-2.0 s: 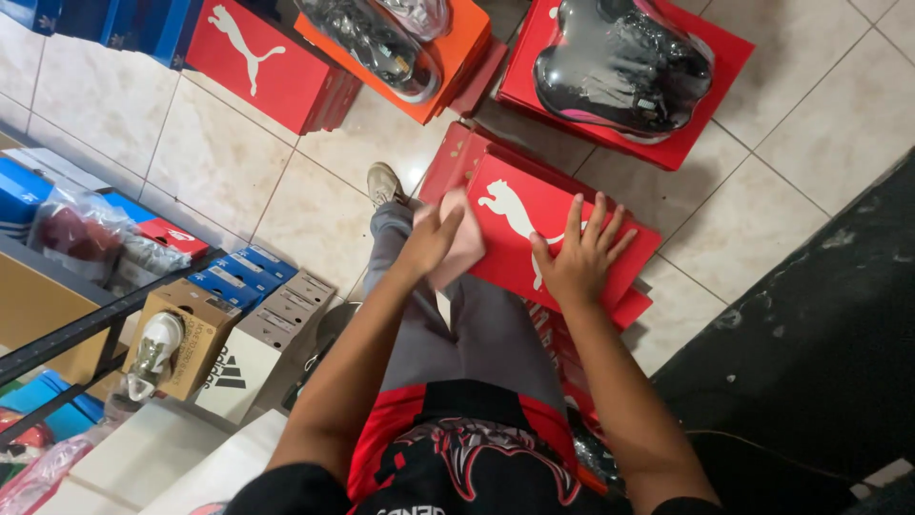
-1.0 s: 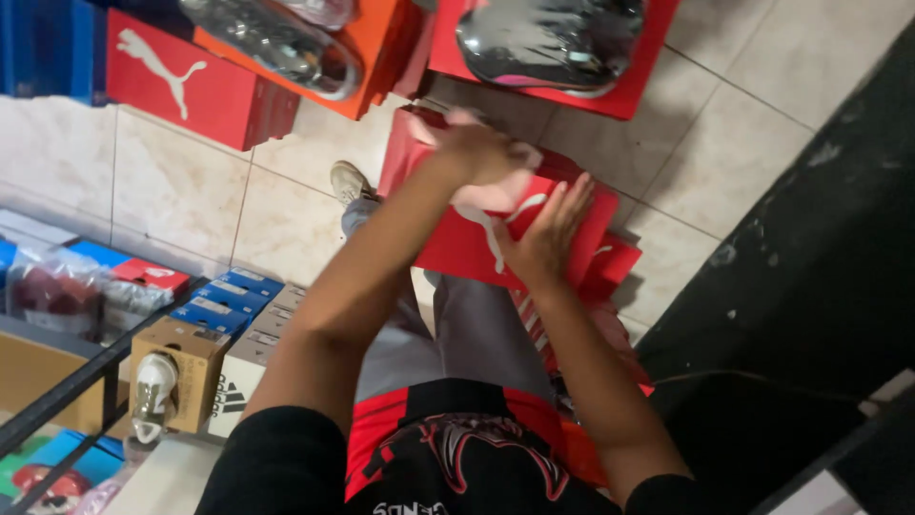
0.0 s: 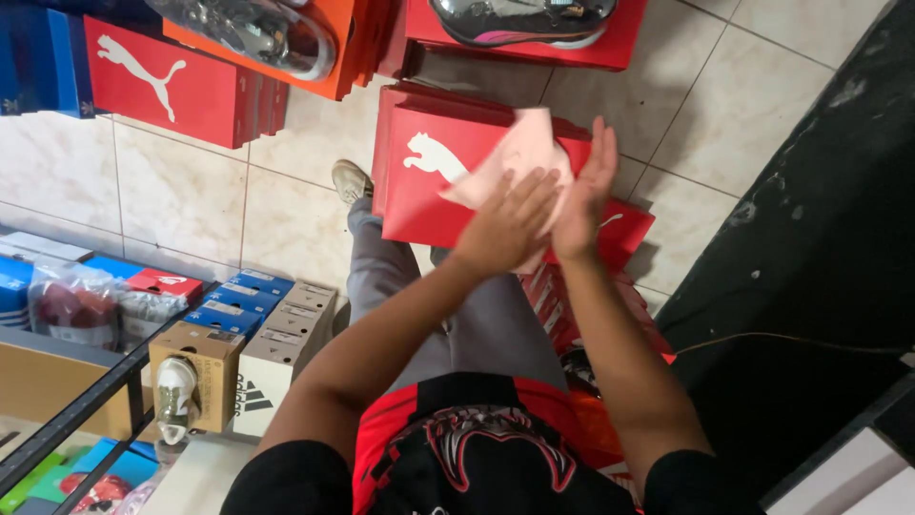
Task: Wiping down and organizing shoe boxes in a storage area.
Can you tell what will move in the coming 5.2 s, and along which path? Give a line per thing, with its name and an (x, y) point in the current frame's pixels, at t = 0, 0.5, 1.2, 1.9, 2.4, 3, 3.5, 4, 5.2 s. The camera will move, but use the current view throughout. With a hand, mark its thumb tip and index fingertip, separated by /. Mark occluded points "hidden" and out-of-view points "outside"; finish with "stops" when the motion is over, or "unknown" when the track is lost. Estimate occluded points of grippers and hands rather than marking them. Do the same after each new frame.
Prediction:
pink cloth: (518, 175) (588, 158) (391, 198) outside (618, 9) (622, 16) outside (599, 13) (601, 15)
red Puma shoe box: (483, 186) (483, 186) (527, 176) (543, 117) (521, 114) (493, 142) (507, 127) (503, 141) (506, 131)
left hand: (551, 214)/(559, 184) (599, 200)/(614, 175) (393, 157)/(394, 147) (683, 40)/outside (631, 49)/(651, 9) (636, 68)/(638, 41) (618, 43)/outside (632, 35)/(630, 7) (624, 33)/outside
right hand: (592, 197)/(616, 130) (654, 187)/(616, 159) (670, 189)/(646, 170) (663, 107)/(677, 58) (634, 124)/(656, 83) (615, 143)/(617, 120) (630, 119)/(636, 98) (631, 145)/(634, 146) (634, 131)/(644, 90)

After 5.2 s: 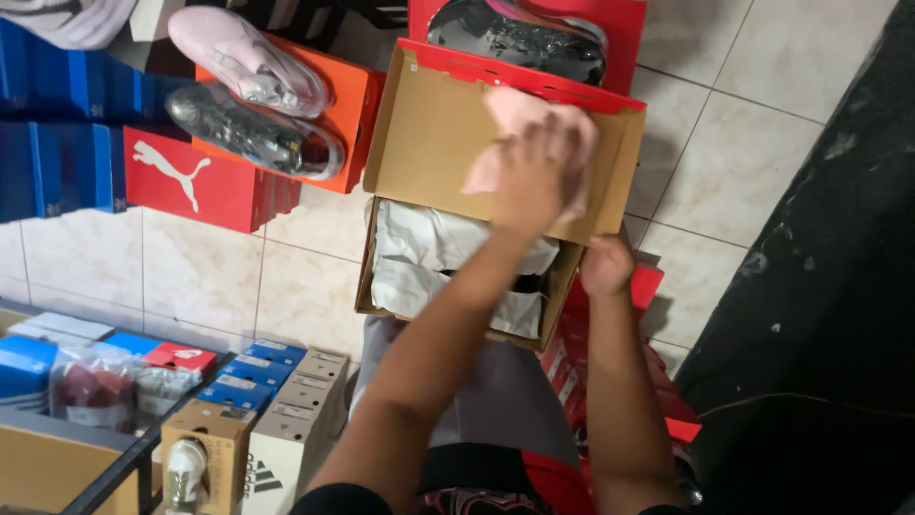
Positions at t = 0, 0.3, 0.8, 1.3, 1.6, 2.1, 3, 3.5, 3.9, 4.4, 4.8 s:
pink cloth: (538, 147) (461, 136) (357, 373) (357, 335) (381, 348) (630, 383) (568, 353) (607, 350) (680, 427) (390, 374) (281, 295)
red Puma shoe box: (469, 246) (476, 249) (493, 261) (488, 291) (504, 304) (707, 361) (631, 333) (650, 335) (640, 314) stops
left hand: (562, 161)/(568, 131) (505, 146)/(497, 116) (393, 347)/(365, 357) (392, 295)/(380, 265) (424, 305)/(418, 295) (650, 352)/(625, 323) (584, 339)/(573, 322) (615, 316)/(583, 305) (669, 395)/(675, 394) (330, 412)/(366, 345) (163, 338)/(162, 324)
right hand: (594, 240)/(603, 198) (594, 238)/(601, 217) (658, 283)/(673, 241) (555, 310)/(575, 288) (577, 323)/(601, 301) (742, 383)/(758, 364) (670, 347)/(681, 340) (677, 350)/(701, 341) (742, 374)/(741, 364) (398, 440)/(398, 364) (277, 298)/(289, 283)

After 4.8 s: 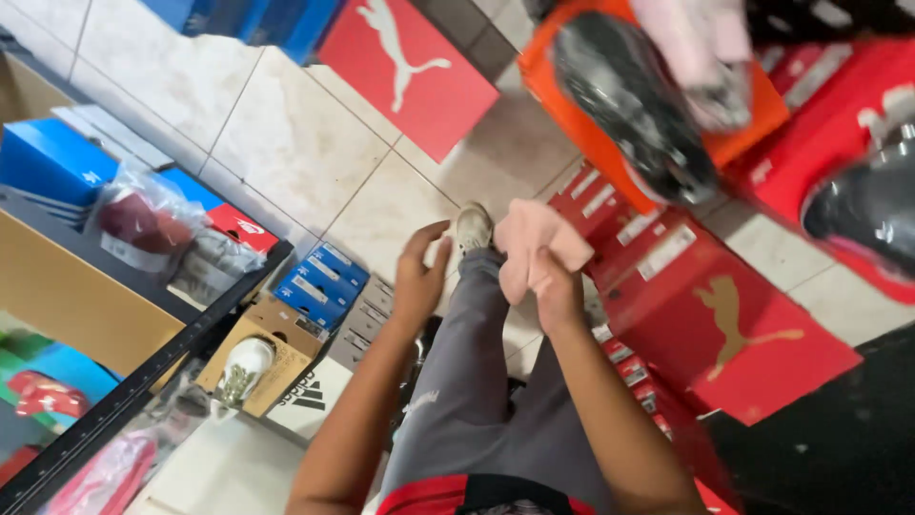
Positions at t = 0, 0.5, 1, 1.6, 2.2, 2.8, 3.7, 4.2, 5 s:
pink cloth: (538, 243) (504, 161) (502, 133) (506, 144) (558, 277) (772, 430) (860, 430) (902, 446) (875, 377)
red Puma shoe box: (406, 69) (406, 69) (406, 69) (463, 72) (489, 164) (723, 324) (763, 360) stops
left hand: (452, 238)/(452, 220) (395, 125)/(384, 95) (425, 47)/(411, 12) (413, 14)/(395, 18) (401, 66)/(401, 18) (707, 280)/(692, 235) (783, 358)/(787, 303) (780, 356)/(796, 315) (790, 350)/(810, 318)
right hand: (540, 248)/(546, 234) (524, 183)/(526, 179) (529, 144)/(537, 146) (517, 151)/(520, 142) (564, 299)/(556, 304) (783, 443)/(779, 436) (784, 390)/(858, 390) (829, 379)/outside (858, 367)/(879, 304)

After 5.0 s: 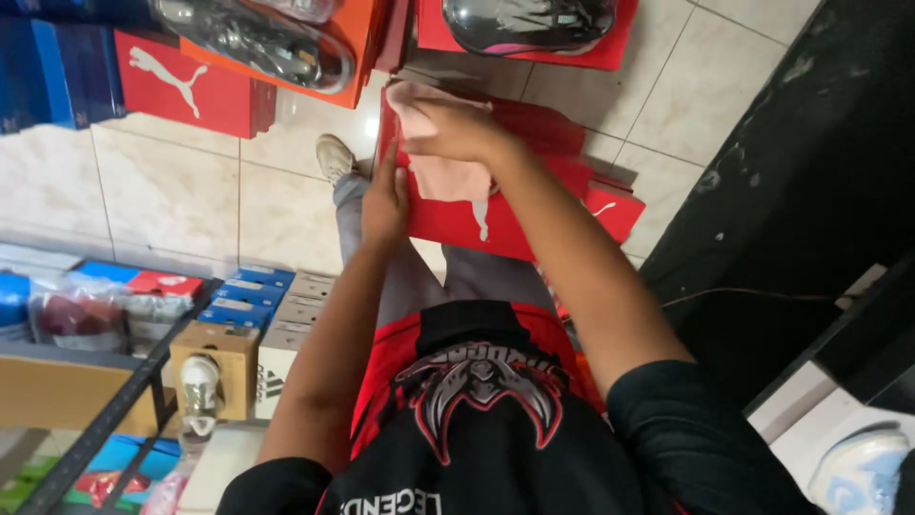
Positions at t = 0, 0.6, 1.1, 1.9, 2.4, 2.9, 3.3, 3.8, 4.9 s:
pink cloth: (440, 150) (441, 145) (494, 148) (445, 142) (498, 146) (559, 174) (459, 153) (445, 169) (509, 197)
left hand: (402, 172)/(396, 142) (408, 175)/(398, 152) (412, 165)/(406, 140) (406, 166)/(402, 151) (406, 158)/(403, 139) (399, 157)/(397, 141) (390, 161)/(383, 129) (372, 142)/(389, 128) (368, 125)/(371, 100)
right hand: (404, 153)/(409, 104) (414, 152)/(396, 108) (470, 158)/(454, 113) (412, 155)/(397, 98) (474, 160)/(464, 113) (529, 173)/(534, 137) (412, 188)/(428, 139) (394, 179)/(425, 139) (457, 197)/(495, 174)

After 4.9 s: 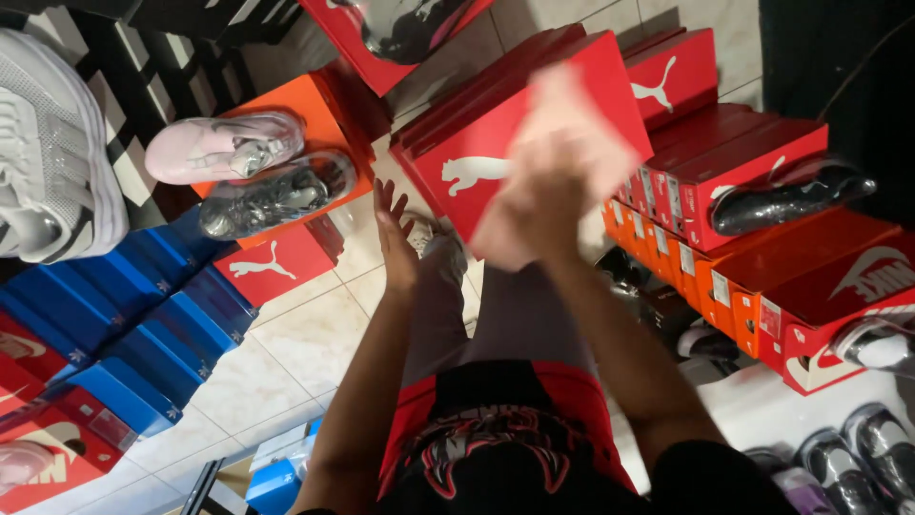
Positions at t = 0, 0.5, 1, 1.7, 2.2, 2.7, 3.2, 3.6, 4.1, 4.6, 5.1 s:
pink cloth: (555, 160) (515, 183) (531, 167) (621, 141) (631, 139) (615, 189) (522, 228) (587, 159) (603, 151) (601, 159) (516, 323)
left hand: (379, 214)/(375, 181) (381, 208)/(375, 184) (473, 194)/(449, 153) (527, 127)/(502, 111) (537, 119)/(509, 102) (538, 107)/(510, 99) (552, 83)/(525, 73) (541, 88)/(523, 65) (534, 96)/(518, 71) (537, 105)/(517, 85) (531, 110)/(509, 86)
right hand: (505, 197)/(526, 150) (490, 218)/(490, 179) (484, 205)/(490, 152) (603, 125)/(627, 71) (621, 125)/(630, 71) (624, 173)/(631, 144) (615, 141)/(624, 136) (622, 140)/(610, 131) (642, 132)/(632, 122) (630, 138)/(624, 127) (528, 311)/(516, 299)

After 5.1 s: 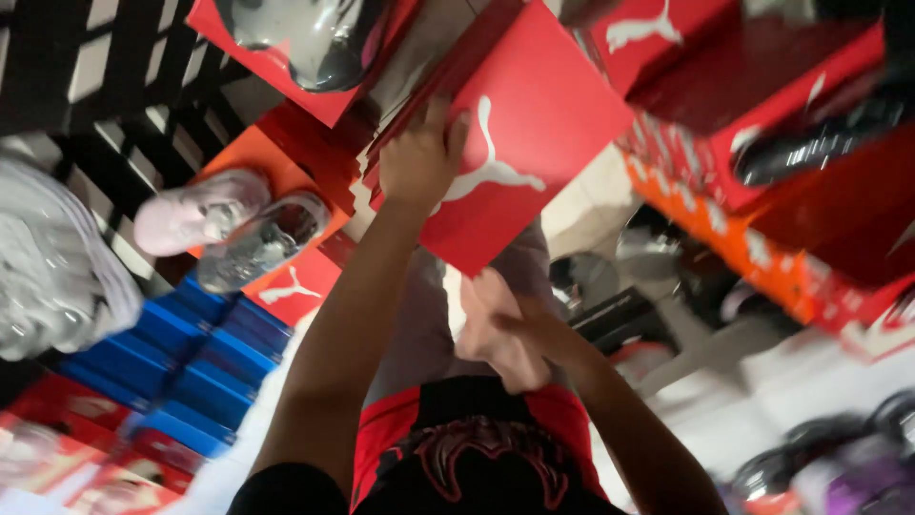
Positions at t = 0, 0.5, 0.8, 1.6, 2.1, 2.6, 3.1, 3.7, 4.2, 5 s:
pink cloth: (497, 329) (382, 190) (340, 278) (319, 187) (312, 191) (395, 290) (349, 264) (280, 49) outside (288, 2)
red Puma shoe box: (508, 143) (508, 143) (508, 143) (508, 143) (508, 143) (508, 143) (461, 118) (463, 111) (450, 115) (436, 128)
left hand: (462, 118)/(437, 97) (423, 267)/(397, 230) (363, 285)/(347, 267) (348, 215)/(350, 189) (348, 219)/(345, 194) (390, 288)/(375, 268) (331, 296)/(306, 278) (329, 43)/(303, 35) outside outside
right hand: (506, 317)/(498, 304) (483, 209)/(420, 199) (432, 195)/(400, 135) (436, 199)/(404, 142) (431, 192)/(400, 135) (431, 178)/(391, 140) outside outside outside outside

